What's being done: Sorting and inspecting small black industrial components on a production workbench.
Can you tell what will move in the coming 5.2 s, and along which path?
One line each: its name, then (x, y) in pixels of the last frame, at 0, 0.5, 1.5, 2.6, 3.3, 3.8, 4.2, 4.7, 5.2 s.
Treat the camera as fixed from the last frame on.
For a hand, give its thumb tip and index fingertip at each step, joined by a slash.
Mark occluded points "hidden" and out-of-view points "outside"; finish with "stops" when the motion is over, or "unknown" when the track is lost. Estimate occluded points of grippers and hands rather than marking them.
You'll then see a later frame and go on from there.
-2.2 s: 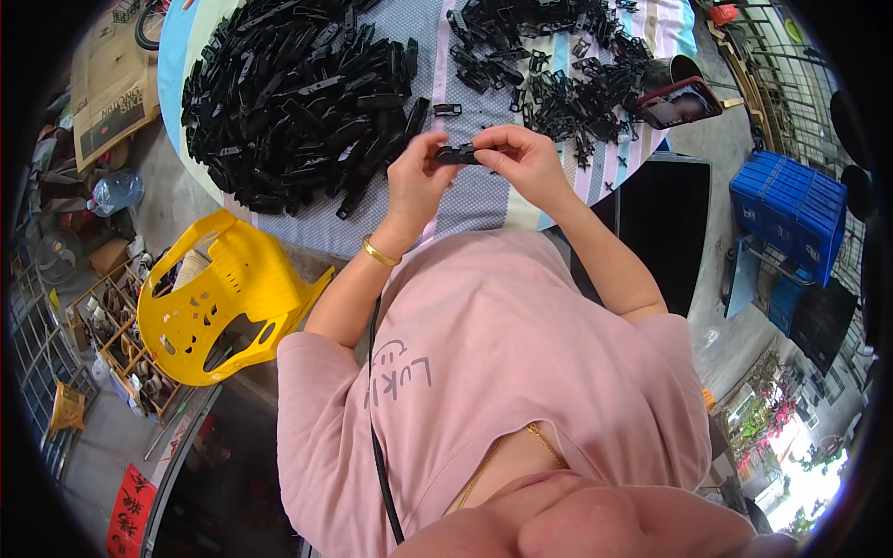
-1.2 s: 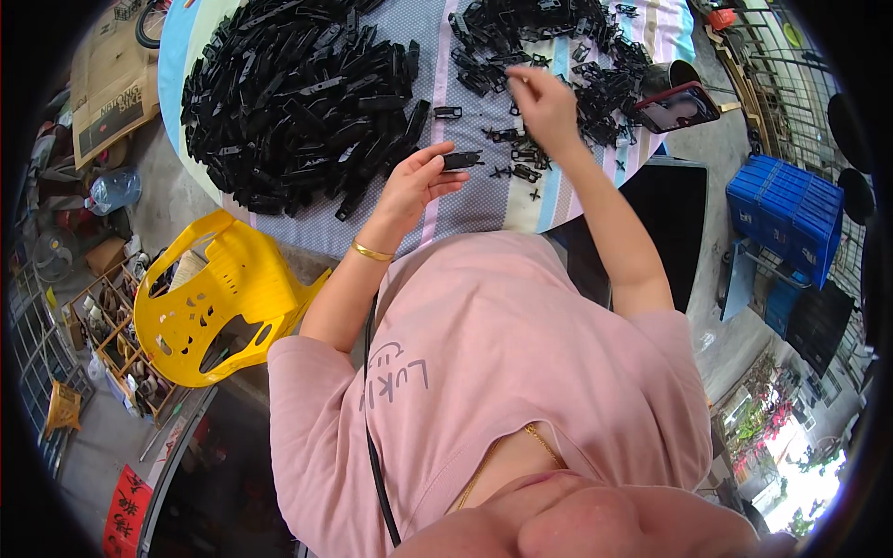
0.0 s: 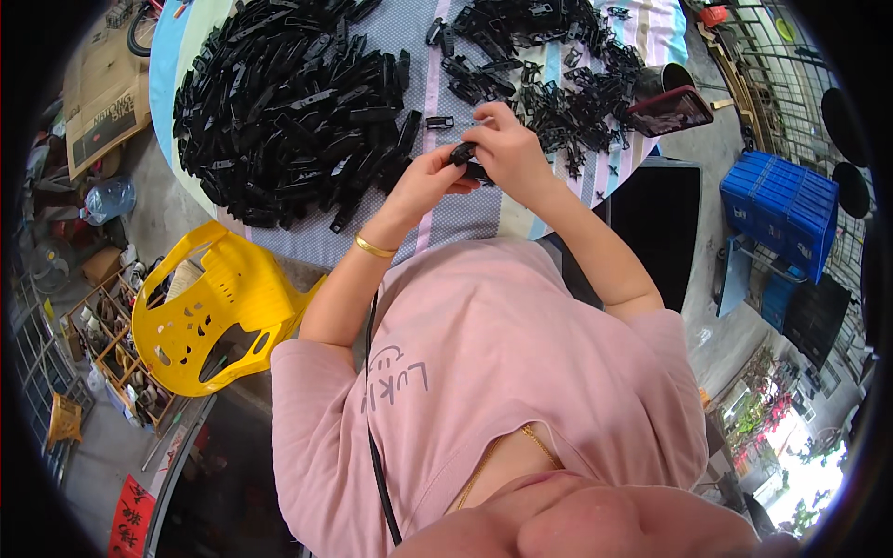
long black plastic casing: (473, 169) (474, 169) (444, 176) (414, 154) (438, 162) (435, 165) (437, 161) (455, 138) (460, 156)
small black slotted clip: (440, 123) (440, 123) (440, 123) (440, 122) (442, 157) hidden hidden hidden hidden
left hand: (463, 164)/(476, 156) (457, 164)/(479, 152) (440, 174)/(448, 154) (419, 158)/(418, 142) (442, 171)/(446, 146) (424, 168)/(435, 145) (426, 165)/(435, 146) (442, 140)/(454, 126) (449, 154)/(464, 139)
right hand: (483, 143)/(470, 136) (481, 162)/(478, 154) (467, 176)/(455, 166) (451, 129)/(447, 117) (464, 168)/(454, 156) (455, 151)/(450, 140) (480, 67)/(485, 58) (486, 109)/(486, 106) (487, 164)/(472, 150)

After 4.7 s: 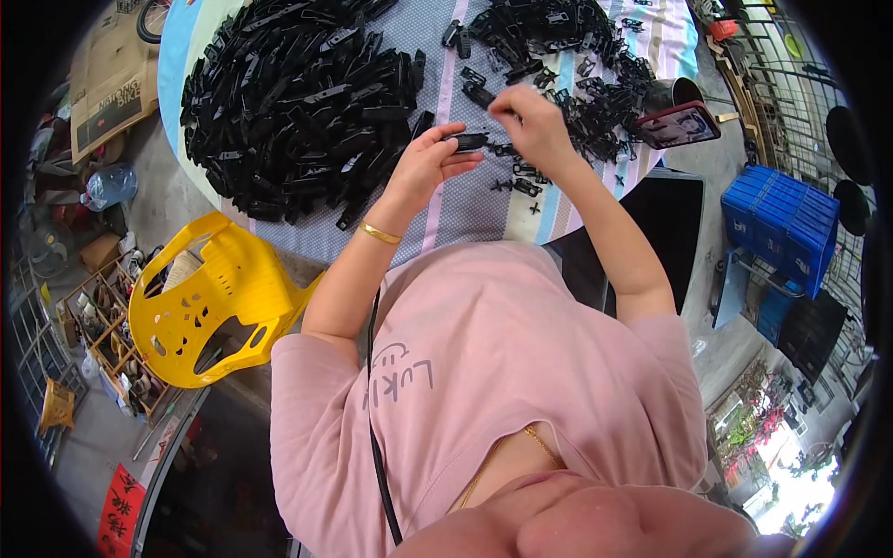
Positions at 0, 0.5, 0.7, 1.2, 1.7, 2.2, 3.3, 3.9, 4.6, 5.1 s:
long black plastic casing: (466, 141) (471, 159) (467, 162) (452, 167) (282, 94) hidden hidden hidden hidden hidden
long black plastic casing: hidden hidden hidden hidden hidden (462, 131) (456, 150) (455, 162) (454, 173) (446, 157)
left hand: (453, 142)/(465, 129) (459, 156)/(474, 142) (467, 159)/(470, 144) (452, 169)/(455, 135) (296, 94)/(286, 81) (450, 142)/(460, 132) (442, 155)/(449, 143) (441, 159)/(454, 148) (444, 167)/(454, 155) (425, 152)/(439, 145)
right hand: (499, 114)/(500, 110) (497, 168)/(484, 154) (493, 174)/(476, 160) (474, 172)/(464, 159) (524, 73)/(518, 57) (484, 120)/(480, 108) (476, 153)/(477, 143) (466, 169)/(467, 153) (461, 178)/(464, 159) (469, 121)/(480, 123)

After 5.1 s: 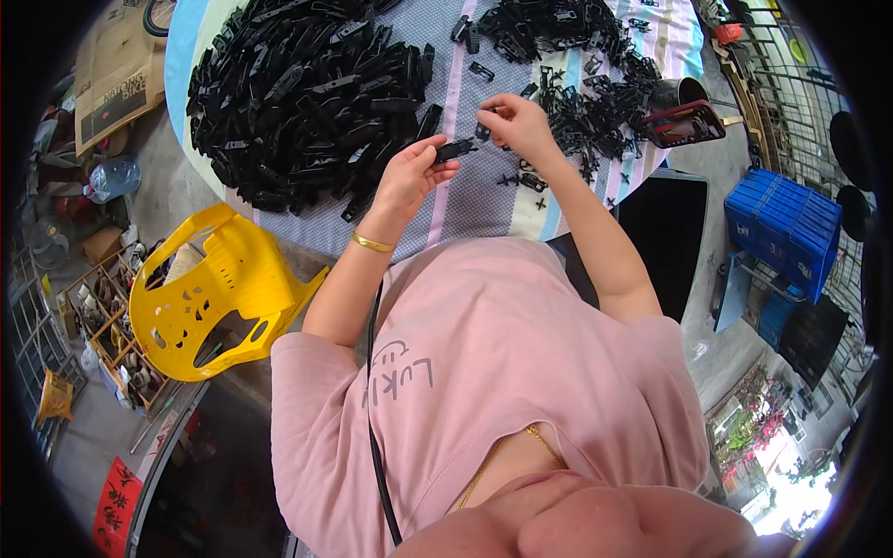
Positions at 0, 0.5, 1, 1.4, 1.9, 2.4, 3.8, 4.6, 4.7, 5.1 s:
long black plastic casing: (452, 151) (463, 152) (462, 153) (454, 154) (459, 154) (274, 89) hidden hidden hidden hidden
long black plastic casing: hidden hidden hidden hidden hidden hidden (459, 166) (471, 149) stops
small black slotted clip: (484, 127) (472, 146) (467, 146) hidden hidden hidden hidden hidden hidden hidden
left hand: (432, 145)/(445, 139) (444, 149)/(454, 138) (447, 152)/(452, 137) (455, 157)/(448, 137) (457, 157)/(459, 132) (285, 88)/(276, 75) (469, 162)/(478, 157) (454, 153)/(466, 138) stops
right hand: (476, 115)/(486, 117) (477, 142)/(485, 159) (473, 149)/(485, 162) (472, 150)/(480, 162) (474, 155)/(469, 146) (500, 52)/(507, 34) (492, 171)/(478, 156) (489, 148)/(493, 147) stops

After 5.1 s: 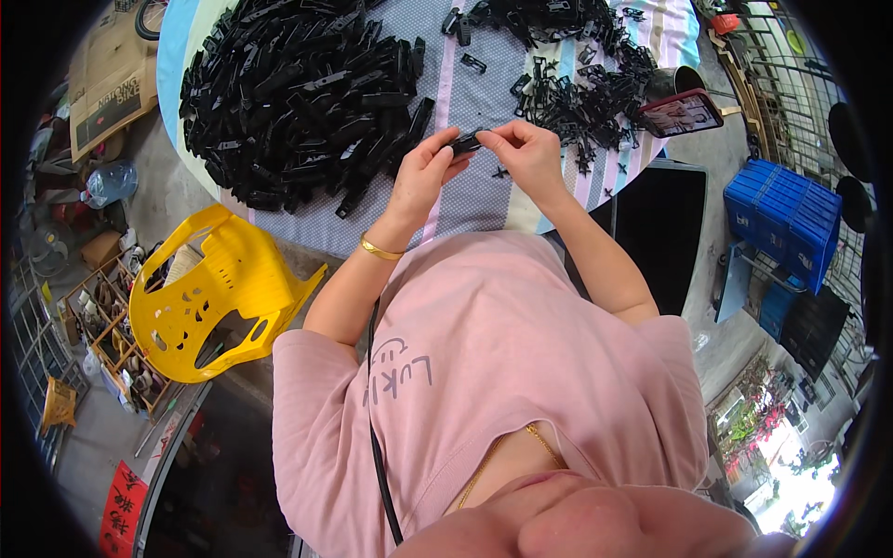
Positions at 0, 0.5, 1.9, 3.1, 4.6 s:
long black plastic casing: (465, 142) (467, 148) (459, 144) (337, 90) hidden
left hand: (448, 147)/(458, 132) (450, 151)/(460, 132) (445, 141)/(453, 125) (342, 101)/(337, 83) (442, 135)/(452, 125)
right hand: (484, 136)/(491, 137) (472, 142)/(498, 139) (476, 151)/(464, 134) (502, 39)/(512, 23) (466, 135)/(464, 131)

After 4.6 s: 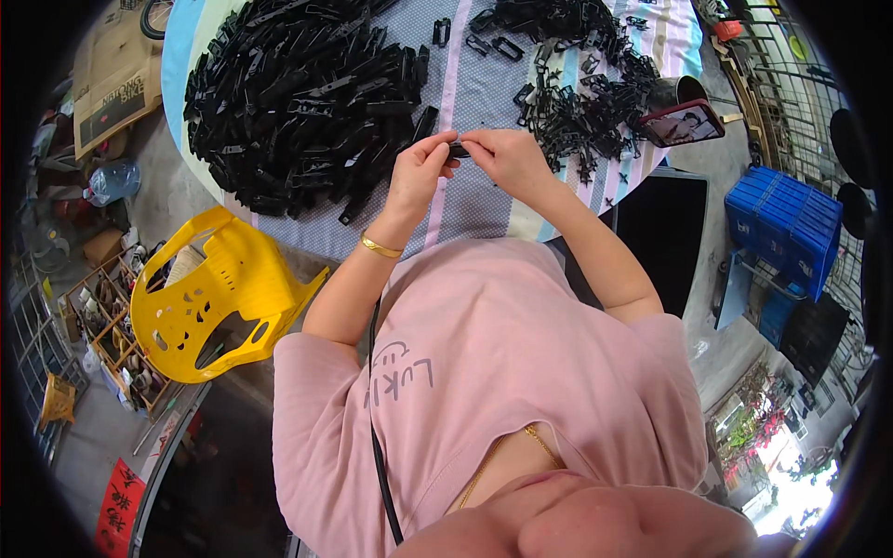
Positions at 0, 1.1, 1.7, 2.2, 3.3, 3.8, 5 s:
left hand: (444, 145)/(454, 135) (430, 141)/(439, 132) (449, 150)/(452, 136) (451, 156)/(454, 134) (432, 110)/(445, 105) (436, 136)/(443, 129) (432, 142)/(439, 130)
right hand: (468, 146)/(466, 141) (502, 72)/(496, 61) (466, 156)/(471, 149) (460, 146)/(466, 128) (482, 109)/(481, 94) (472, 53)/(470, 37) (435, 65)/(443, 52)

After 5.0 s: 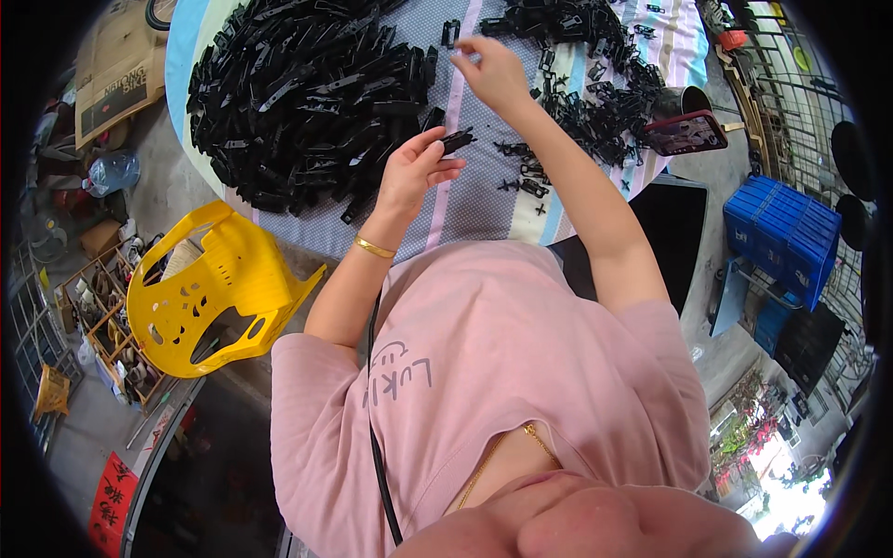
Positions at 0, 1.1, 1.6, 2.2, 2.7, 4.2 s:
long black plastic casing: (452, 142) (458, 160) (466, 165) (462, 165) (337, 87) hidden
left hand: (438, 144)/(446, 131) (447, 146)/(464, 145) unknown
right hand: (444, 66)/(452, 53) (478, 173)/(478, 162) (478, 176)/(476, 159) (478, 174)/(472, 156) (585, 136)/(589, 125) (519, 17)/outside

